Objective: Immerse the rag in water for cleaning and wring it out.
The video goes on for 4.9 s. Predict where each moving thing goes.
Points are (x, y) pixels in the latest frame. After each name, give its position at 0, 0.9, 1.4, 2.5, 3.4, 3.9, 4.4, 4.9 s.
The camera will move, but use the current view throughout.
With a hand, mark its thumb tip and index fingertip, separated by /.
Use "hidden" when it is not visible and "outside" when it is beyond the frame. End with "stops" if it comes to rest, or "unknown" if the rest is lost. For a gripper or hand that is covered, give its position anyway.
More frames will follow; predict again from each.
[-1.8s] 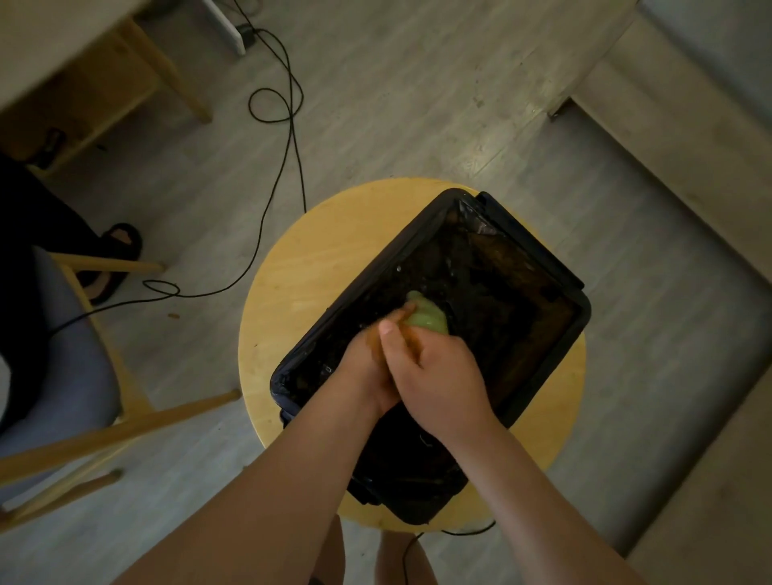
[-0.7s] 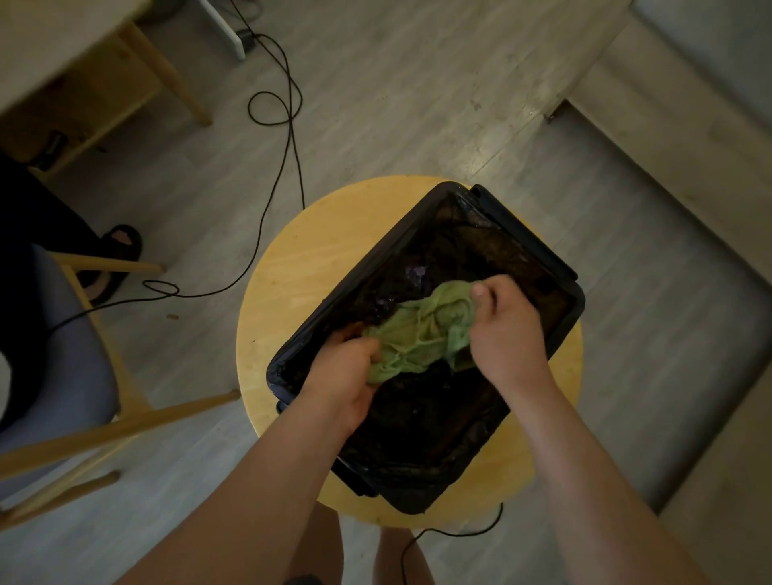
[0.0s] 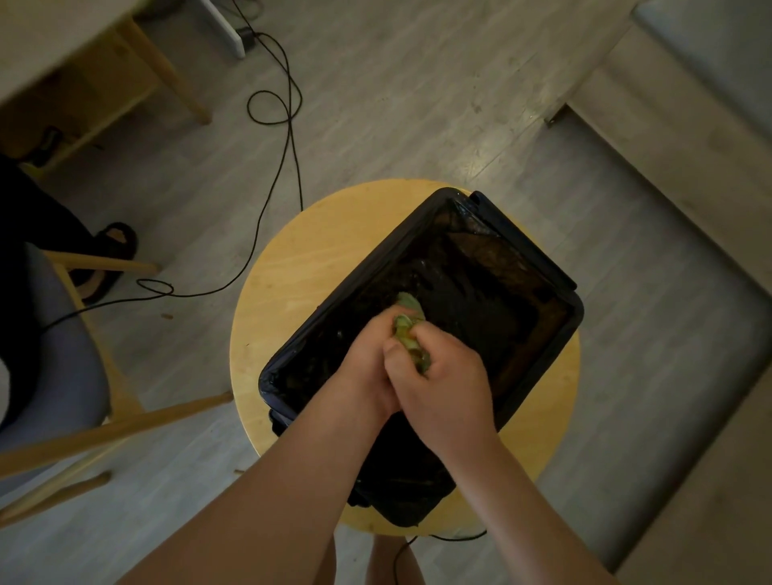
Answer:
light green rag: (410, 334) (403, 314) (407, 344) (409, 349) (408, 354) (403, 327) (409, 348) hidden
left hand: (412, 322)/(410, 337) (400, 308)/(426, 320) (413, 341)/(432, 333) (390, 340)/(406, 336) (409, 349)/(437, 341) (398, 329)/(428, 344) (408, 354)/(429, 340) (393, 326)/(408, 344)
right hand: (392, 342)/(413, 373) (397, 311)/(400, 338) (427, 299)/(426, 334) (456, 284)/(473, 292) (427, 290)/(426, 337) (392, 321)/(383, 349) (435, 295)/(434, 333) (391, 318)/(377, 364)

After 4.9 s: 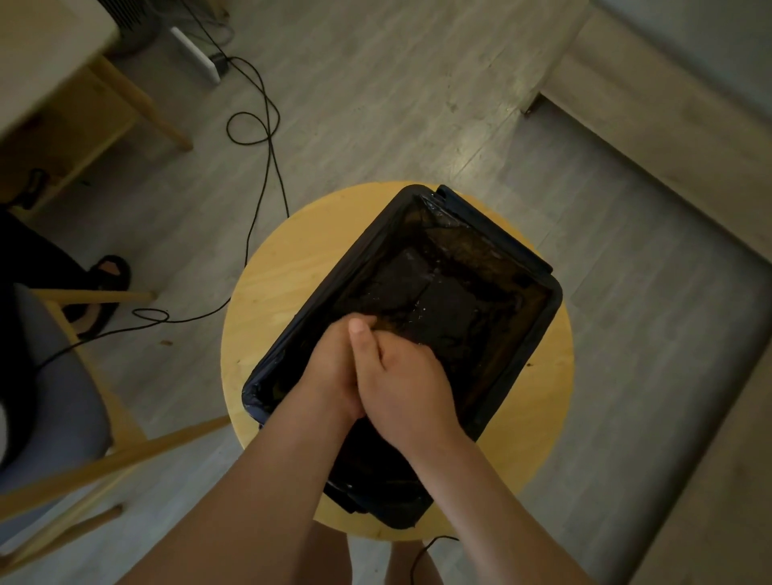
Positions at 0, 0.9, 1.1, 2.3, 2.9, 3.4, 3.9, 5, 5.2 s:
light green rag: hidden hidden (368, 359) (395, 342) (408, 348) (412, 354) (393, 363) (389, 359) (383, 390)
left hand: (370, 329)/(384, 345) (366, 329)/(383, 341) (376, 334)/(397, 344) (385, 330)/(412, 327) (404, 394)/(400, 381) (396, 353)/(401, 327) (429, 393)/(440, 380) (424, 372)/(431, 374) (403, 409)/(423, 422)
right hand: (361, 321)/(354, 369) (365, 321)/(361, 350) (376, 317)/(382, 361) (384, 387)/(401, 286) (414, 378)/(407, 307) (405, 391)/(428, 381) (411, 335)/(408, 320) (413, 343)/(421, 321) (409, 337)/(404, 331)

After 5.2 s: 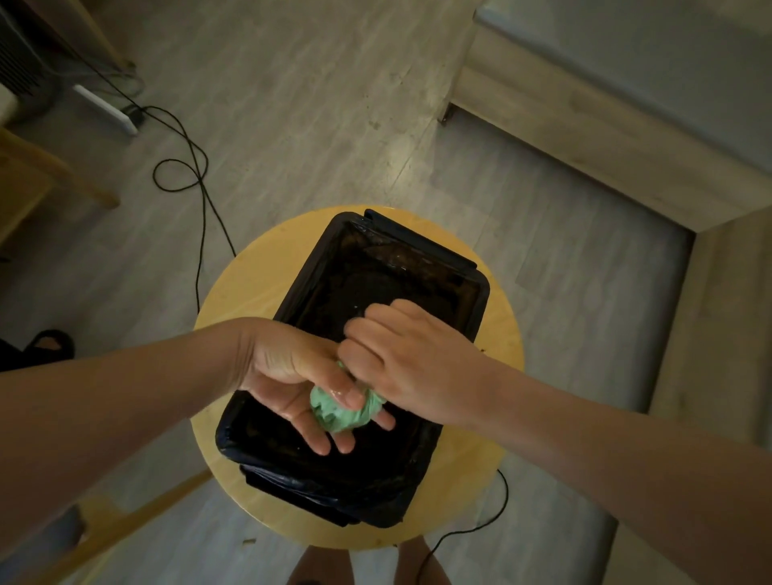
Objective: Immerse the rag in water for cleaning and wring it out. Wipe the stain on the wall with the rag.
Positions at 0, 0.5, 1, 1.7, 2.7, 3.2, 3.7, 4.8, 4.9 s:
light green rag: (345, 403) (368, 362) (364, 345) (607, 343) outside outside outside outside outside
left hand: (363, 416)/(388, 424) (364, 391)/(347, 386) (356, 325)/(351, 317) (632, 332)/(590, 332) outside outside outside outside outside
right hand: (360, 351)/(355, 347) (377, 355)/(386, 367) (381, 355)/(377, 360) (603, 367)/(593, 348) outside outside outside outside outside

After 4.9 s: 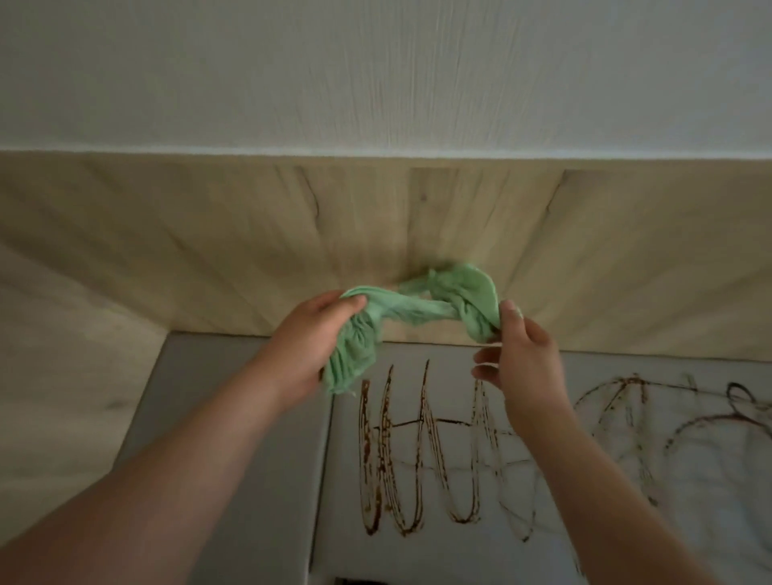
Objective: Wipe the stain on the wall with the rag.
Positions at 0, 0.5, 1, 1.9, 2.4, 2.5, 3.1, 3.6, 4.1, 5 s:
light green rag: (408, 314) (411, 223) (428, 241) (388, 315) (347, 300) (354, 317) (372, 329) (465, 306) (523, 243) (649, 241)
left hand: (362, 298)/(377, 303) (371, 242)/(393, 211) (343, 223)/(362, 216) (272, 197)/(298, 141) (284, 212)/(277, 146) (294, 213)/(278, 145) (294, 203)/(285, 145) (294, 222)/(276, 147) (279, 215)/(273, 151) (610, 165)/(613, 168)
right hand: (505, 301)/(480, 318) (425, 219)/(429, 209) (399, 244)/(440, 233) (379, 314)/(391, 312) (352, 289)/(345, 285) (353, 313)/(349, 306) (364, 334)/(372, 319) (463, 299)/(478, 294) (533, 229)/(551, 243) (702, 232)/(687, 227)

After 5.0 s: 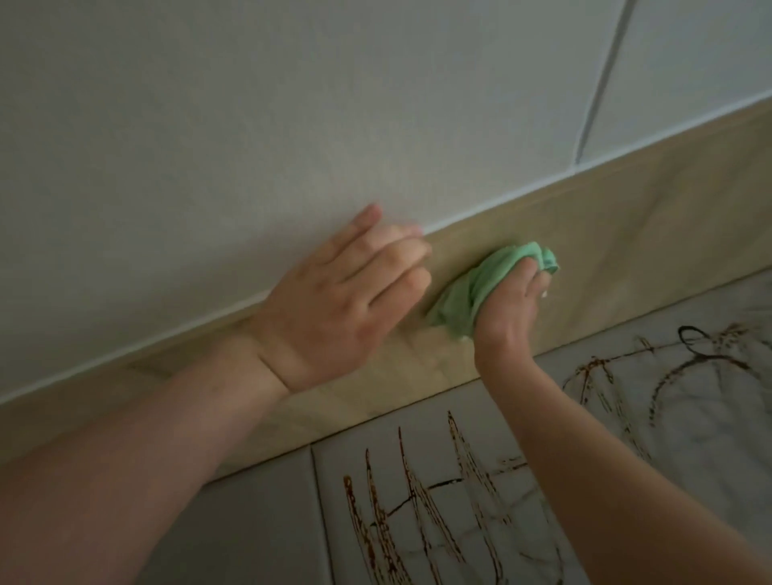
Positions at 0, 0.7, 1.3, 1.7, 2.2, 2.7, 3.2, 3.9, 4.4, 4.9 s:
light green rag: (492, 283) (520, 311) (518, 293) (580, 263) (556, 298) (530, 325) (538, 344) (552, 333) (630, 283) (742, 195)
left hand: (392, 268)/(403, 262) (448, 278)/(499, 213) (443, 290)/(500, 223) (438, 286)/(493, 218) (439, 300)/(510, 236) (569, 261)/(627, 205) (559, 267)/(612, 218) (556, 254)/(611, 204) (570, 246)/(630, 176) (568, 245)/(618, 170)
right hand: (526, 263)/(516, 261) (520, 303)/(534, 324) (473, 281)/(534, 288) (559, 247)/(602, 259) (553, 298)/(574, 295) (522, 319)/(536, 326) (545, 343)/(542, 352) (568, 335)/(550, 344) (643, 284)/(647, 296) (730, 183)/(768, 193)

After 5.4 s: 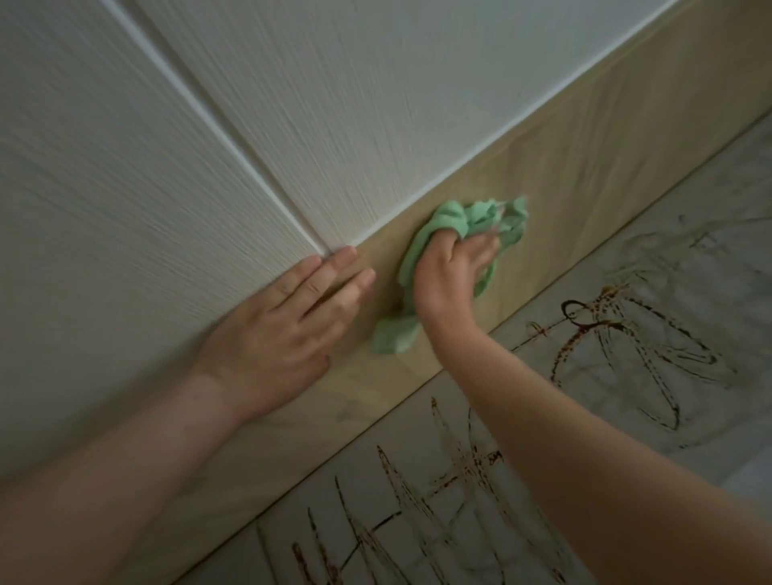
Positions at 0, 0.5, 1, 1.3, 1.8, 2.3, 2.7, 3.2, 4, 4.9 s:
light green rag: (458, 235) (502, 270) (510, 267) (444, 352) (450, 351) (532, 195) (609, 136) (582, 131) (555, 264) (590, 279)
left hand: (336, 325)/(363, 266) (481, 208)/(506, 115) (489, 217)/(529, 141) (488, 218)/(529, 142) (481, 213)/(521, 142) (473, 209)/(512, 136) (470, 212)/(508, 134) (467, 221)/(509, 137) (474, 219)/(490, 140) (555, 243)/(581, 253)
right hand: (451, 230)/(498, 219) (504, 262)/(520, 271) (505, 265)/(524, 266) (460, 334)/(446, 349) (479, 336)/(456, 348) (486, 206)/(542, 176) (605, 135)/(632, 141) (537, 137)/(598, 111) (610, 229)/(570, 215) (655, 253)/(647, 261)

